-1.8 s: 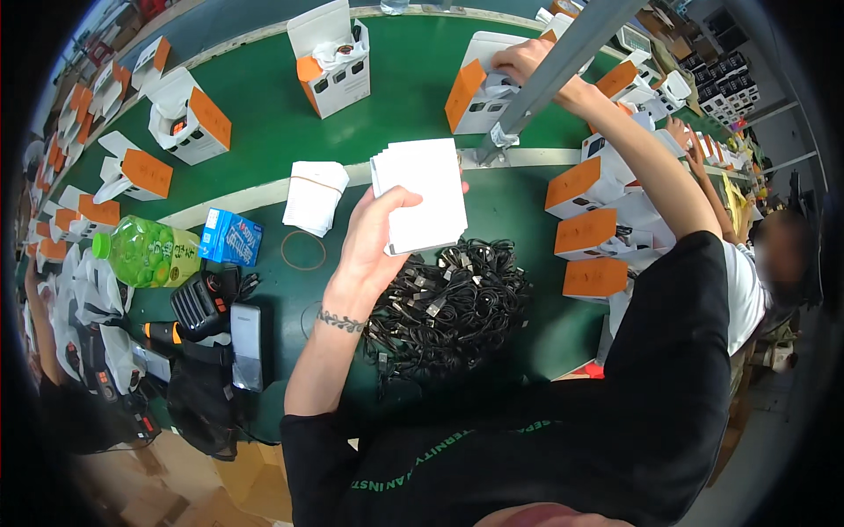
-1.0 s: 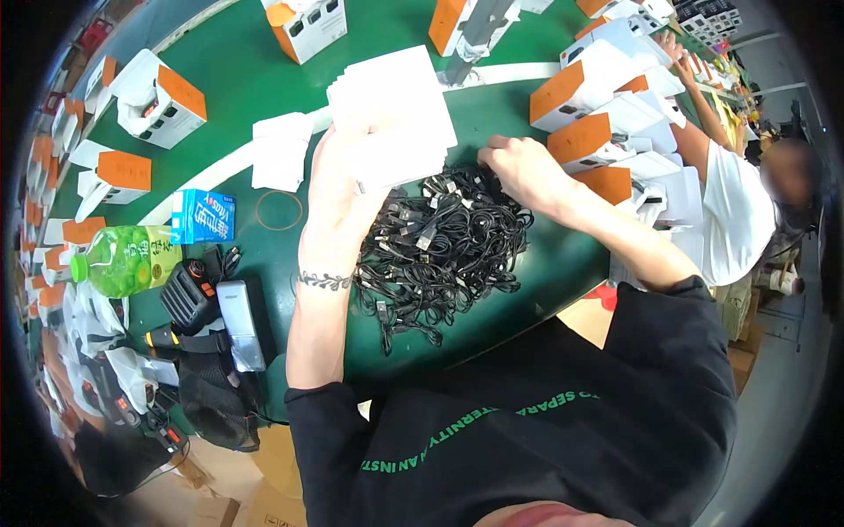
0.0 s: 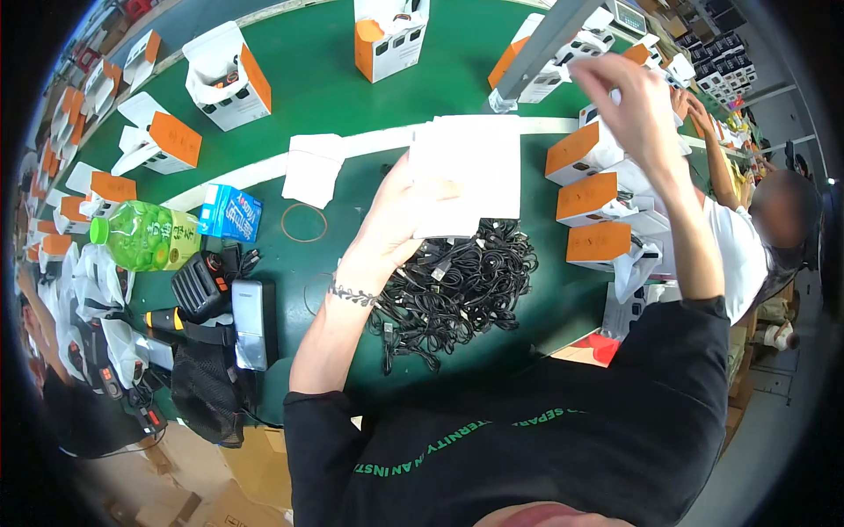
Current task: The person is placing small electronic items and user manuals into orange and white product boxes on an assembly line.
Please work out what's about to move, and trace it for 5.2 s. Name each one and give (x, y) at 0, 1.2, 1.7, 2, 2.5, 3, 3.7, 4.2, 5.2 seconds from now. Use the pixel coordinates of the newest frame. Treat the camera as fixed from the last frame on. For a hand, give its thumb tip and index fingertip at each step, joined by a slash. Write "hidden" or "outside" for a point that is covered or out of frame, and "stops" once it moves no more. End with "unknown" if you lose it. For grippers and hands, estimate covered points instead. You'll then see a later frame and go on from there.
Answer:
stack of white manuals: (466, 174) (367, 138) (363, 135) (357, 74) (407, 60) (367, 79) (310, 146) (315, 134) (172, 309)
orange and white watch box: (390, 40) (425, 40) (442, 44) (433, 65) (445, 70) (411, 92) (374, 149) (375, 150) (274, 248)
left hand: (457, 186)/(454, 148) (363, 128)/(373, 100) (361, 123)/(359, 95) (385, 92)/(357, 53) (442, 84)/(414, 31) (398, 102)/(368, 47) (357, 165)/(319, 111) (356, 164)/(324, 99) (221, 294)/(140, 267)
right hand: (570, 86)/(568, 63) outside (446, 27)/(439, 24) (434, 41)/(434, 32) (451, 20)/(449, 18) (446, 54)/(445, 48) (412, 83)/(398, 76) (398, 89)/(392, 82) outside

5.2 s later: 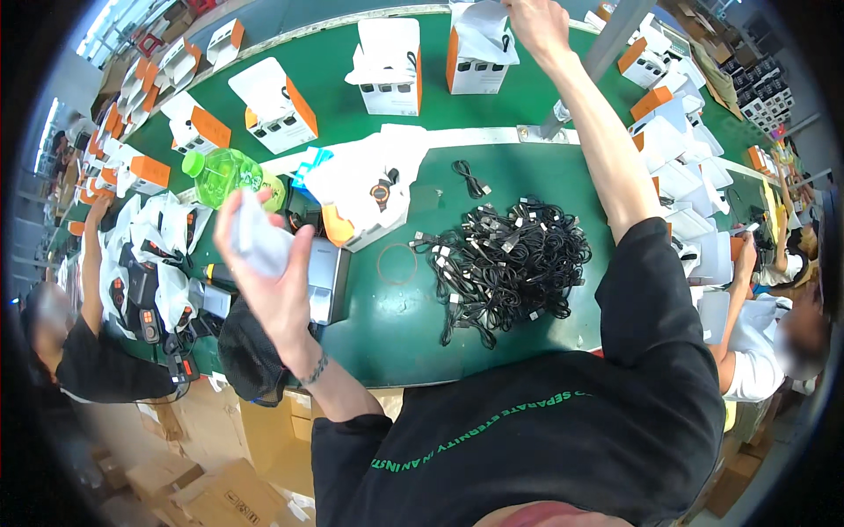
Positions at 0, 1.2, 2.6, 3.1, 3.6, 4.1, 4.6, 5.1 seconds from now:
stack of white manuals: (260, 237) (339, 111) (315, 117) (305, 114) (325, 110) (320, 114) (341, 112) (366, 101)
white manual: hidden hidden (474, 22) (485, 52) (505, 53) hidden hidden hidden
left hand: (312, 233)/(238, 193) (320, 106)/(333, 47) (291, 111)/(302, 77) (292, 109)/(295, 79) (311, 110)/(309, 73) (303, 101)/(306, 87) (308, 103)/(321, 81) (328, 115)/(335, 103)
right hand: (516, 8)/(514, 8) (481, 185)/(476, 174) outside (494, 28)/(495, 27) (518, 22)/(520, 26) (517, 58)/(519, 57) (501, 199)/(504, 193) (536, 51)/(534, 47)

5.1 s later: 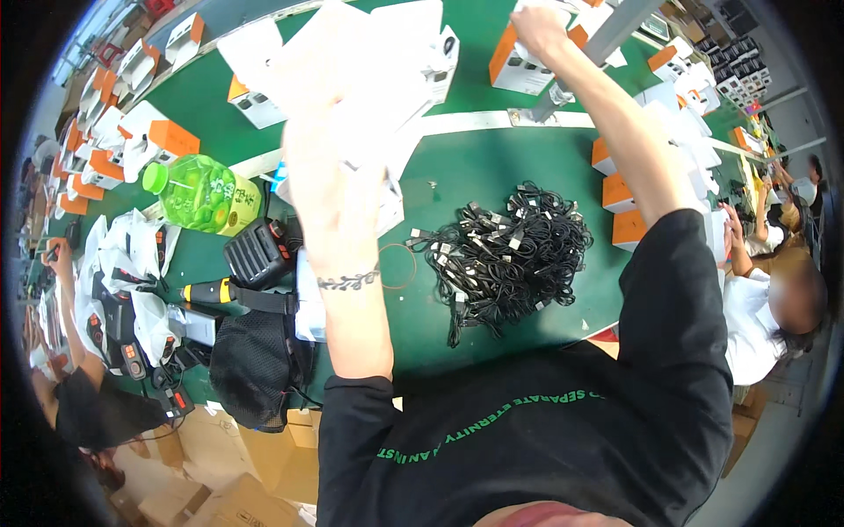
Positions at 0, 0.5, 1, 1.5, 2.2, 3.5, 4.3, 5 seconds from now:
stack of white manuals: (353, 86) (417, 94) (306, 102) (313, 103) (301, 102) (330, 94) (247, 125) (249, 119)
white manual: hidden (470, 63) (456, 9) (470, 53) hidden hidden hidden hidden
white manual: hidden hidden hidden hidden hidden (393, 22) (396, 13) (422, 19)
left hand: (310, 104)/(316, 89) (439, 91)/(421, 50) (273, 74)/(298, 48) (284, 77)/(308, 48) (269, 96)/(277, 55) (349, 89)/(337, 53) (211, 106)/(228, 71) (218, 102)/(234, 71)
right hand: (525, 30)/(522, 25) (461, 25)/outside outside (472, 32)/(470, 31) (506, 208)/(507, 195) outside outside outside

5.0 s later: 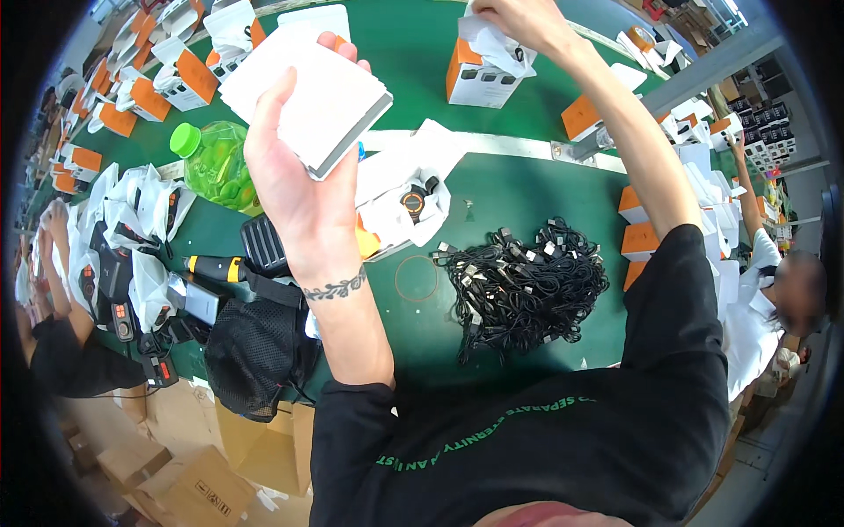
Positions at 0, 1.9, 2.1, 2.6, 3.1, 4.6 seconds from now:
stack of white manuals: (313, 99) (286, 97) (270, 111) (325, 315) (423, 292) (490, 338)
orange and white watch box: (402, 211) (402, 211) (381, 218) (401, 221) (404, 227) (402, 263)
left hand: (287, 73)/(303, 43) (246, 87)/(256, 55) (234, 100)/(241, 60) (329, 342)/(293, 294) (407, 333)/(422, 296) (502, 338)/(500, 294)
right hand: (486, 16)/(486, 13) (554, 55)/(549, 52) (398, 249)/(401, 220) (378, 254)/(390, 233) (361, 255)/(414, 246) (516, 29)/(517, 29)

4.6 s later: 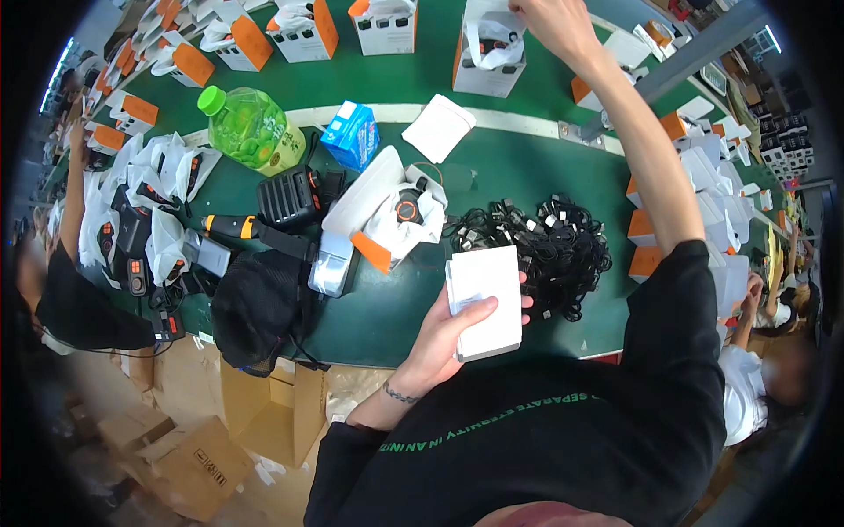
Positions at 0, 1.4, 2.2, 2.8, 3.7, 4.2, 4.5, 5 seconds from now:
stack of white manuals: (484, 300) (438, 268) (451, 296) (453, 264) (447, 303) (473, 305) (480, 307) (486, 306)
orange and white watch box: (385, 26) (385, 26) (385, 26) (385, 26) (385, 26) (511, 33) (521, 36) (526, 39)
white manual: hidden hidden hidden (495, 220) (510, 8) (515, 9) hidden hidden
left hand: (495, 300)/(498, 259) (424, 291)/(442, 246) (455, 313)/(442, 260) (477, 259)/(458, 212) (460, 310)/(452, 263) (485, 320)/(485, 272) (491, 324)/(494, 277) (499, 322)/(502, 278)
right hand: (521, 9)/(523, 9) (544, 36)/(542, 34) (588, 54)/(576, 43) (527, 188)/(518, 168) outside outside (522, 7)/(522, 6) (502, 21)/(515, 21)

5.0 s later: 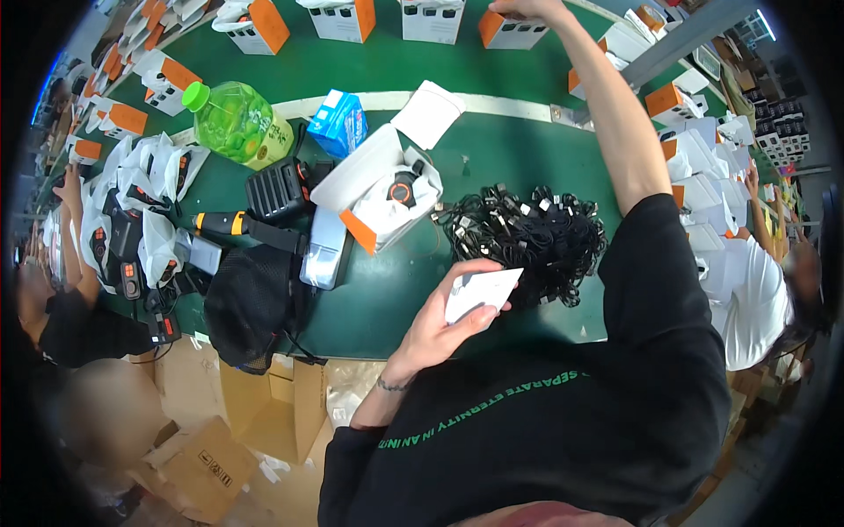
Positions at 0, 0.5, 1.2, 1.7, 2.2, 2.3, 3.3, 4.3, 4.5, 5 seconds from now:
stack of white manuals: (480, 295) (490, 278) (491, 201) (512, 106) hidden hidden (543, 111) (511, 123) (513, 125) (503, 123)
orange and white watch box: (514, 28) (499, 83) (515, 86) (527, 66) (577, 57) (578, 57) (596, 58) stops
white manual: hidden hidden hidden hidden hidden hidden hidden outside (571, 12) (581, 23)
left hand: (494, 311)/(495, 267) (502, 295)/(503, 246) (488, 211)/(502, 172) (511, 114)/(521, 85) (537, 92)/(548, 71) (542, 96)/(552, 74) (540, 124)/(547, 89) (512, 106)/(516, 94) (516, 108)/(518, 93) (505, 108)/(508, 94)
right hand: (490, 9)/(503, 9) (478, 71)/(489, 72) (552, 156)/(549, 143) (571, 204)/(565, 193) (577, 25)/(576, 25) (578, 30)/(578, 31) (497, 1)/(505, 11) outside outside (601, 3)/(601, 9)

